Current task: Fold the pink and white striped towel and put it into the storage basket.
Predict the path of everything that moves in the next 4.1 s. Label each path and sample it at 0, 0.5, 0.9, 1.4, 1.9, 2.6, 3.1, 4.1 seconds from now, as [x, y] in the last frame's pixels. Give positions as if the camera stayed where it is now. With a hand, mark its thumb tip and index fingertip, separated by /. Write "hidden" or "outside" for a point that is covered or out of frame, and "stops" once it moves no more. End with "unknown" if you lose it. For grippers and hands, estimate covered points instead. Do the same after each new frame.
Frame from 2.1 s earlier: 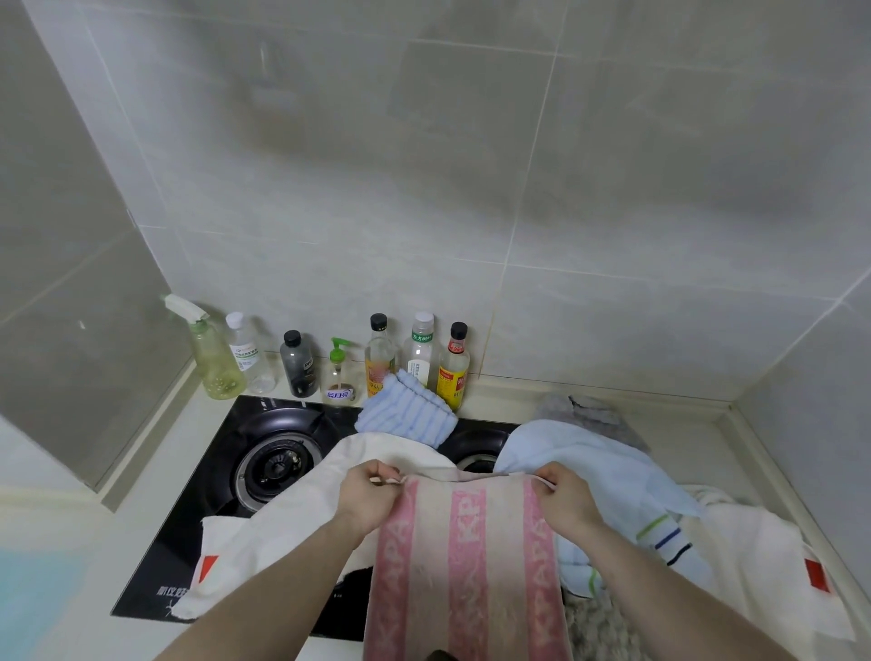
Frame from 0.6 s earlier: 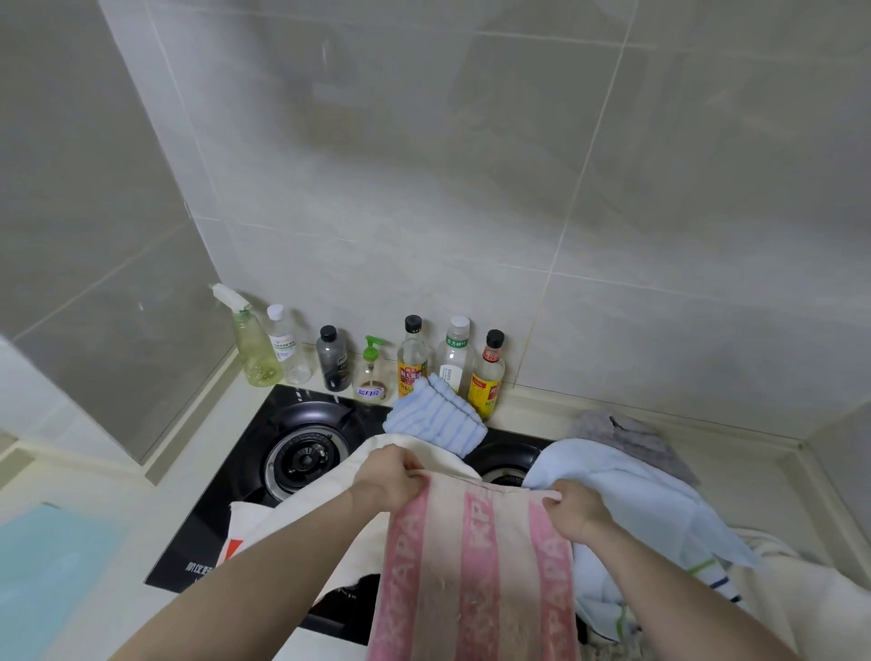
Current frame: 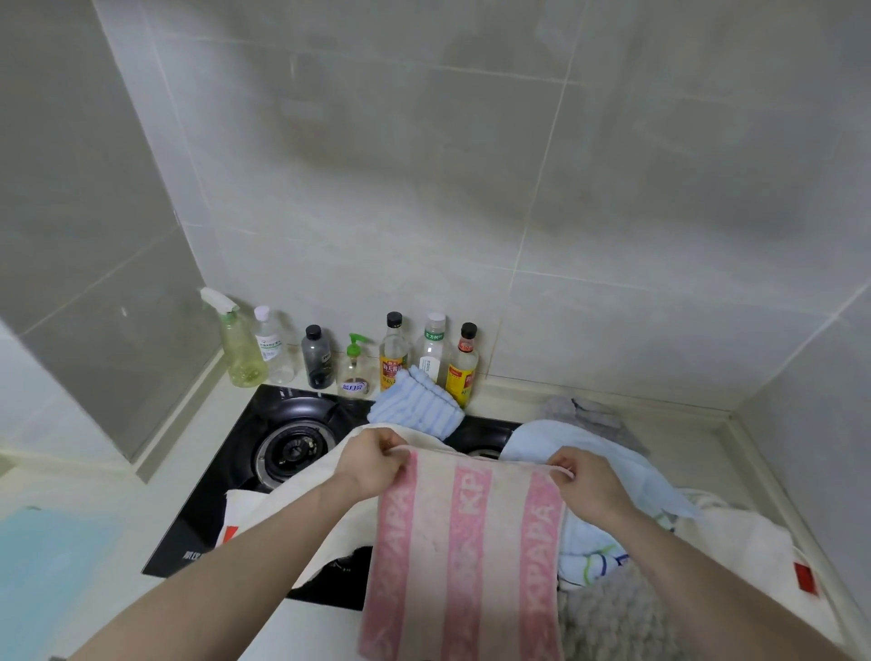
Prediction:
pink and white striped towel: [464, 562] [459, 613] [462, 629] [457, 622] [465, 623] [464, 619] [457, 623] [395, 626]
left hand: [404, 450]/[405, 458] [391, 519]/[398, 523] [370, 619]/[389, 618] outside [429, 653]/[455, 607] [418, 658]/[455, 599] [398, 655]/[429, 596] [355, 608]/[350, 573]
right hand: [559, 471]/[547, 477] [576, 556]/[565, 560] [567, 645]/[559, 642] outside [539, 642]/[549, 622] [535, 623]/[544, 612] [516, 622]/[534, 587] [405, 613]/[417, 571]

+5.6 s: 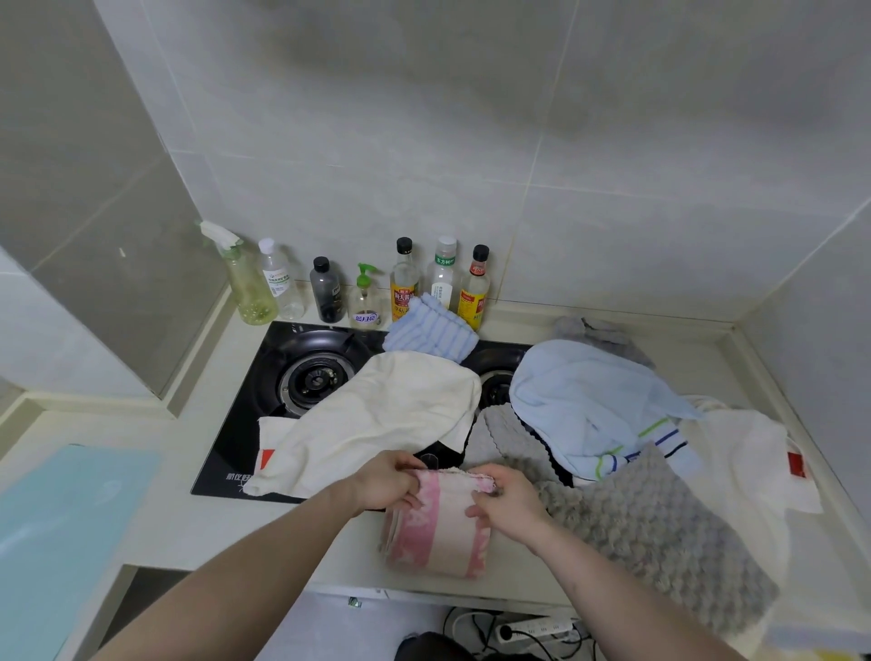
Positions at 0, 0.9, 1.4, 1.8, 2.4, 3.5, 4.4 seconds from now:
pink and white striped towel: [440, 523] [442, 529] [441, 533] [442, 533] [431, 546] hidden hidden
left hand: [411, 490]/[425, 474] [402, 549]/[418, 540] [415, 559]/[421, 540] [412, 579]/[418, 548] [393, 585]/[397, 568] unknown
right hand: [479, 494]/[468, 481] [480, 558]/[467, 553] [472, 566]/[459, 559] [469, 556]/[464, 551] [465, 563]/[471, 549] unknown

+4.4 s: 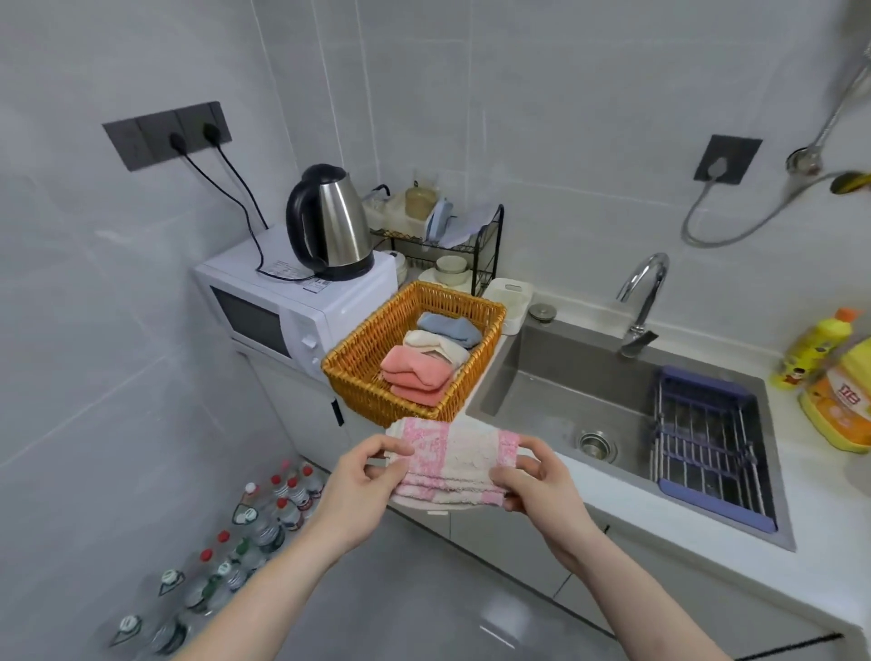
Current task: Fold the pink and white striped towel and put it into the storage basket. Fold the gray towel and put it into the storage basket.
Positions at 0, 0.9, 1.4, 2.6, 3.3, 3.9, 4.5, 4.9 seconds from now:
pink and white striped towel: [453, 463] [397, 367] [395, 387] [413, 397] [413, 397] hidden hidden hidden
left hand: [404, 458]/[412, 452] [370, 349]/[383, 334] [369, 365]/[383, 352] [385, 351]/[407, 348] [574, 616]/[633, 647] unknown
right hand: [494, 477]/[495, 450] [415, 372]/[429, 357] [406, 388]/[425, 385] [422, 384]/[419, 371] outside unknown

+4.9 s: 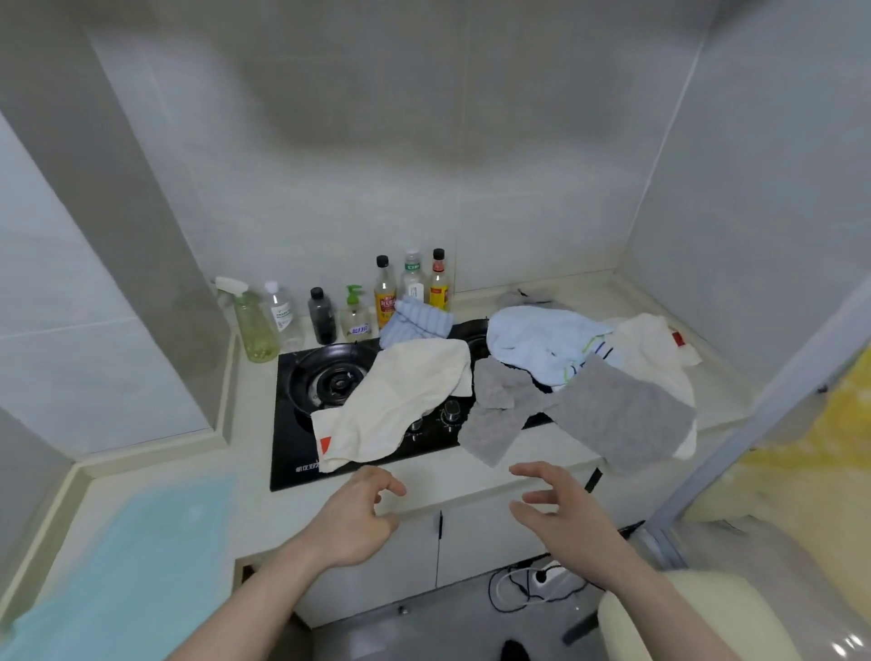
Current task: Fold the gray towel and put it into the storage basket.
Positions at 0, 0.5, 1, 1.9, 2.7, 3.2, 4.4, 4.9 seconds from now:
gray textured towel: [501, 406] [501, 406] [501, 406] [527, 402] [540, 399] [518, 378] [524, 454] [521, 457]
left hand: [392, 516]/[408, 492] [488, 465]/[487, 449] [492, 445]/[486, 417] [545, 316]/[548, 324] [532, 301]/[545, 305] [495, 297]/[495, 312] [482, 458]/[480, 469] [463, 439]/[465, 446]
right hand: [514, 499]/[512, 468] [574, 423]/[567, 404] [596, 405]/[589, 387] [567, 347]/[562, 335] [569, 348]/[574, 351] [575, 345]/[577, 351] [593, 436]/[590, 436] [569, 402]/[561, 401]

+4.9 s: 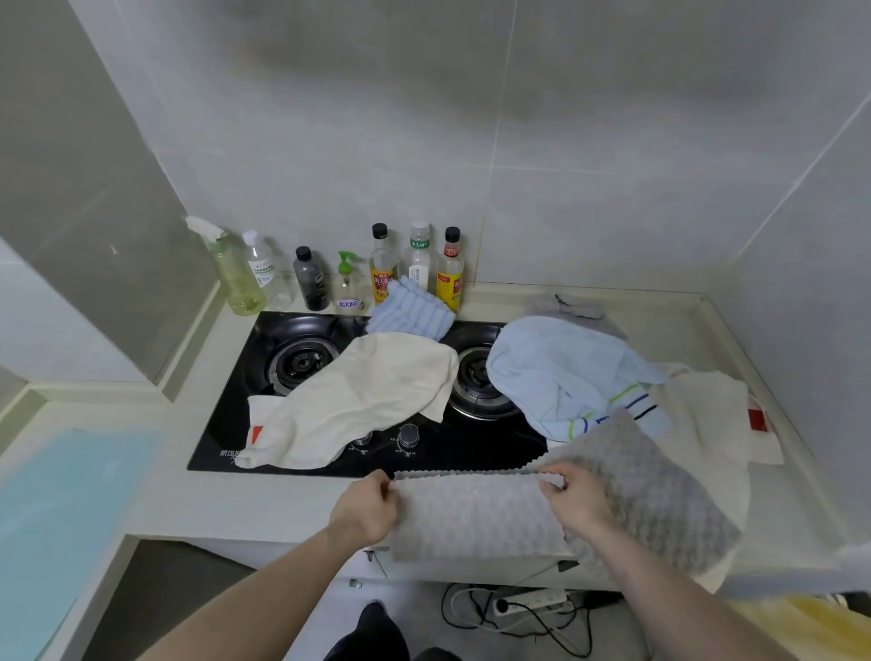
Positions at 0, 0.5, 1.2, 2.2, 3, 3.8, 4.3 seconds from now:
gray textured towel: [476, 515] [477, 511] [476, 512] [425, 511] [424, 512] [433, 516] [435, 486]
left hand: [390, 488]/[388, 499] [393, 487]/[393, 477] [415, 544]/[425, 505] [373, 541]/[380, 509] [392, 488]/[388, 474] [405, 490]/[404, 491] [397, 486]/[403, 475]
right hand: [547, 481]/[538, 476] [540, 475]/[537, 467] [539, 512]/[547, 505] [422, 507]/[417, 491] [438, 512]/[433, 498] [456, 489]/[463, 481] [463, 485]/[458, 469]

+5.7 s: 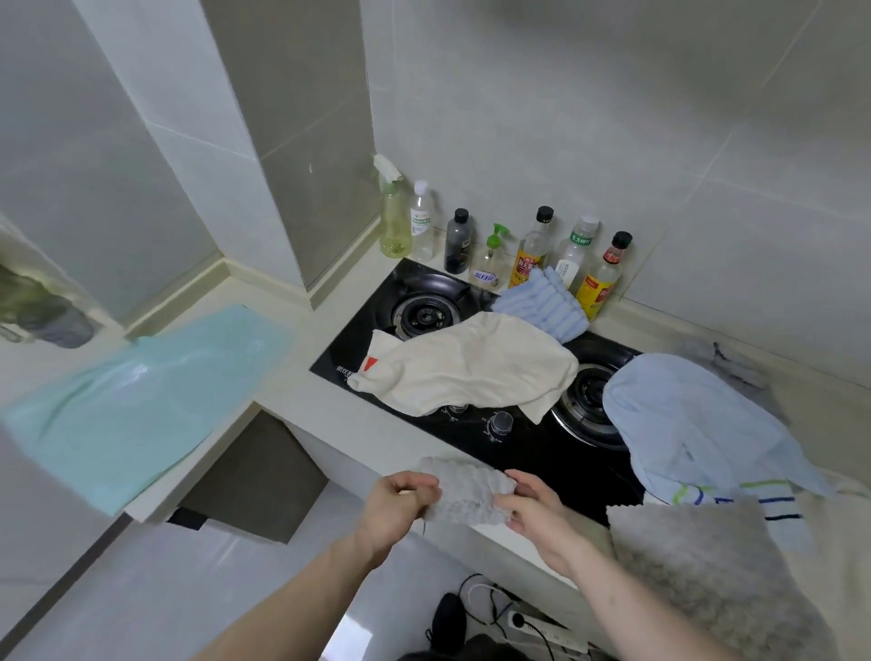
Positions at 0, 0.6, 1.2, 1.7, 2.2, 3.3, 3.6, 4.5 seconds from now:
gray textured towel: [464, 491] [114, 573] outside outside outside outside outside outside
left hand: [436, 497]/[435, 493] [63, 623]/[61, 614] outside outside outside outside outside outside
right hand: [493, 503]/[502, 477] [163, 561]/[166, 528] outside outside outside outside outside outside

